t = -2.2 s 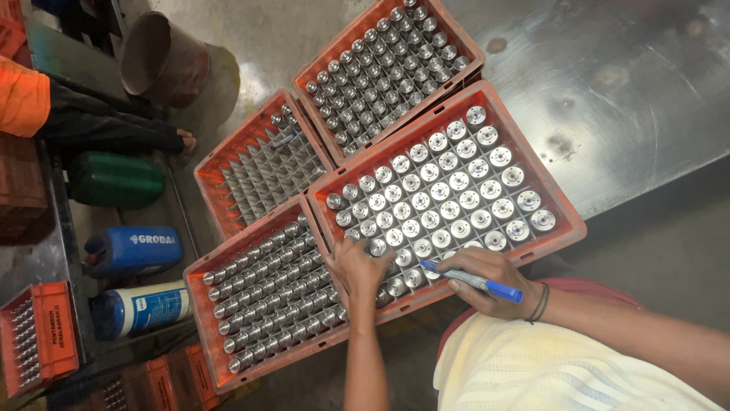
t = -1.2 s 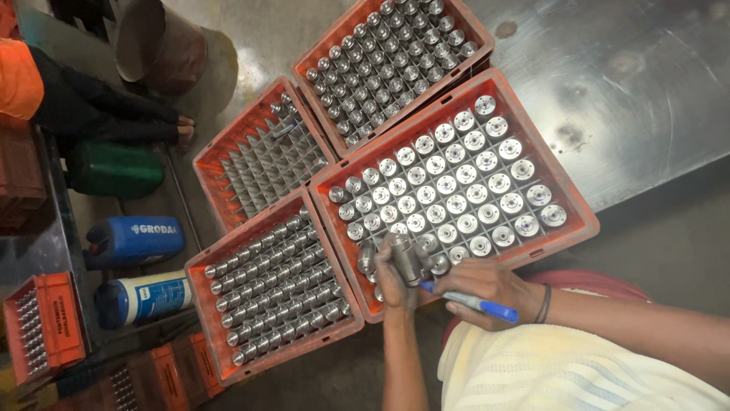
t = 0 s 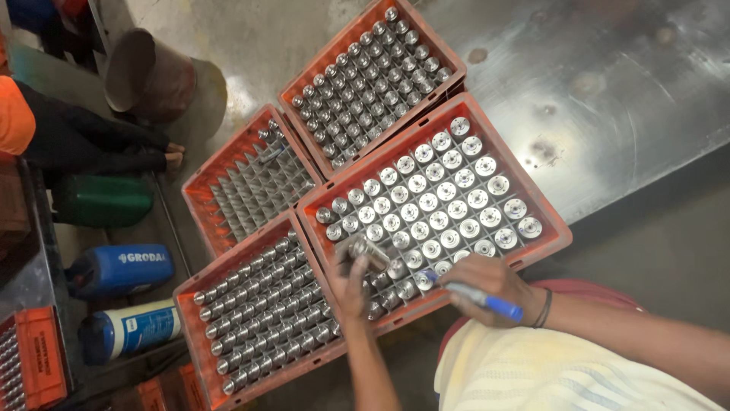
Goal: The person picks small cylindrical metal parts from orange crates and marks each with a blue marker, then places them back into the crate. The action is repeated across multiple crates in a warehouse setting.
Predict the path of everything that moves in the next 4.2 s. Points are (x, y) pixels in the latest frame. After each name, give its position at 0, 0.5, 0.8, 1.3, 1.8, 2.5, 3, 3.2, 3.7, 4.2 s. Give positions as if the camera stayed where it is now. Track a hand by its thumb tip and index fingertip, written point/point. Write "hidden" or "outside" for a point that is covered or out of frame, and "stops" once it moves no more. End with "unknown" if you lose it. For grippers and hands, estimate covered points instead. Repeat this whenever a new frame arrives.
blue marker: (474, 295) (468, 299) (467, 296) (480, 274) (477, 295) (492, 268) (480, 289) (481, 286) (485, 283) (509, 252)
steel cylindrical part: (371, 253) (408, 264) (402, 263) hidden hidden hidden hidden hidden hidden hidden
steel cylindrical part: hidden hidden hidden (381, 245) (416, 249) (397, 246) hidden hidden hidden hidden
steel cylindrical part: hidden hidden hidden hidden hidden hidden (405, 235) (426, 240) (420, 247) (422, 229)
left hand: (367, 252)/(362, 240) (399, 251)/(402, 245) (393, 250)/(394, 244) (403, 246)/(383, 238) (395, 235)/(417, 227) (414, 248)/(394, 234) (395, 224)/(401, 215) (409, 226)/(418, 220) (417, 231)/(417, 230) (441, 233)/(422, 224)
right hand: (453, 296)/(442, 282) (452, 299)/(442, 287) (451, 293)/(440, 281) (460, 275)/(450, 262) (458, 287)/(450, 274) (470, 267)/(460, 253) (465, 279)/(455, 263) (464, 279)/(454, 266) (468, 278)/(458, 264) (488, 252)/(479, 237)

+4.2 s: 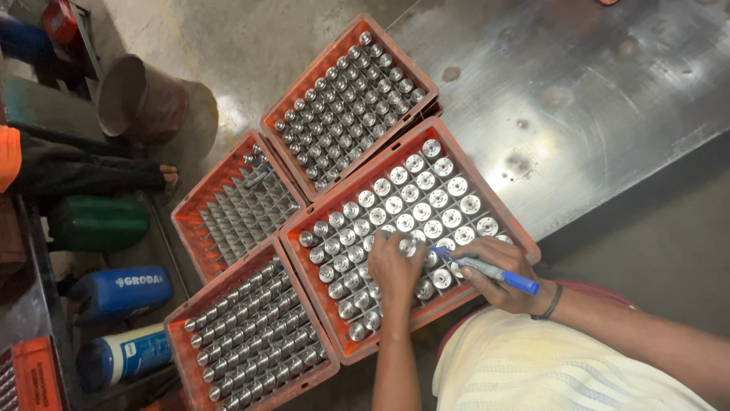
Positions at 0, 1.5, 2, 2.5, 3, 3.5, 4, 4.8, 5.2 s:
blue marker: (486, 269) (495, 273) (504, 262) (491, 277) (504, 261) (507, 258) (510, 252) (480, 280) (492, 256)
steel cylindrical part: hidden hidden hidden hidden hidden hidden (415, 226) (423, 241) (425, 242)
left hand: (424, 249)/(406, 241) (421, 246)/(412, 242) (429, 235)/(411, 228) (414, 226)/(432, 224) (435, 236)/(423, 229) (427, 219)/(407, 217) (427, 241)/(406, 220) (401, 230)/(420, 222) (418, 228)/(421, 213)
right hand: (465, 269)/(457, 255) (472, 274)/(465, 262) (479, 259)/(472, 247) (470, 279)/(462, 265) (480, 266)/(472, 253) (484, 259)/(476, 246) (487, 253)/(477, 240) (463, 277)/(452, 265) (469, 268)/(460, 255)

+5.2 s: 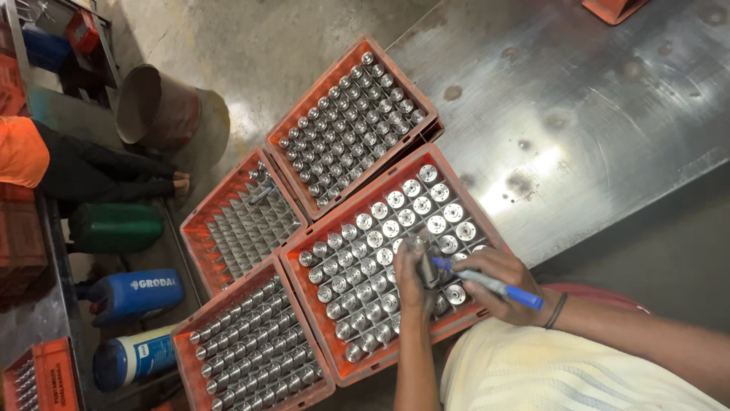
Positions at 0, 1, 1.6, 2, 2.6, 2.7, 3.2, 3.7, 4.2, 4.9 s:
blue marker: (488, 282) (472, 282) (476, 270) (480, 264) (471, 279) (462, 282) (476, 273) (476, 263) (468, 278) (468, 278)
steel cylindrical part: hidden (384, 229) (416, 245) (403, 225) hidden hidden hidden hidden hidden hidden
steel cylindrical part: hidden hidden hidden hidden (368, 215) (398, 230) (416, 243) (384, 225) hidden hidden
steel cylindrical part: hidden hidden hidden hidden hidden hidden hidden hidden (368, 228) (413, 246)
left hand: (417, 248)/(421, 232) (377, 218)/(391, 212) (415, 229)/(415, 214) (415, 228)/(394, 215) (354, 212)/(369, 200) (374, 211)/(397, 203) (412, 226)/(410, 217) (402, 222)/(370, 206) (355, 224)/(368, 212) (404, 231)/(406, 220)
right hand: (465, 293)/(456, 279) (454, 279)/(444, 264) (454, 279)/(447, 269) (459, 266)/(451, 253) (451, 275)/(441, 262) (448, 275)/(439, 261) (454, 276)/(447, 265) (454, 265)/(446, 253) (448, 276)/(439, 263) (449, 279)/(439, 267)

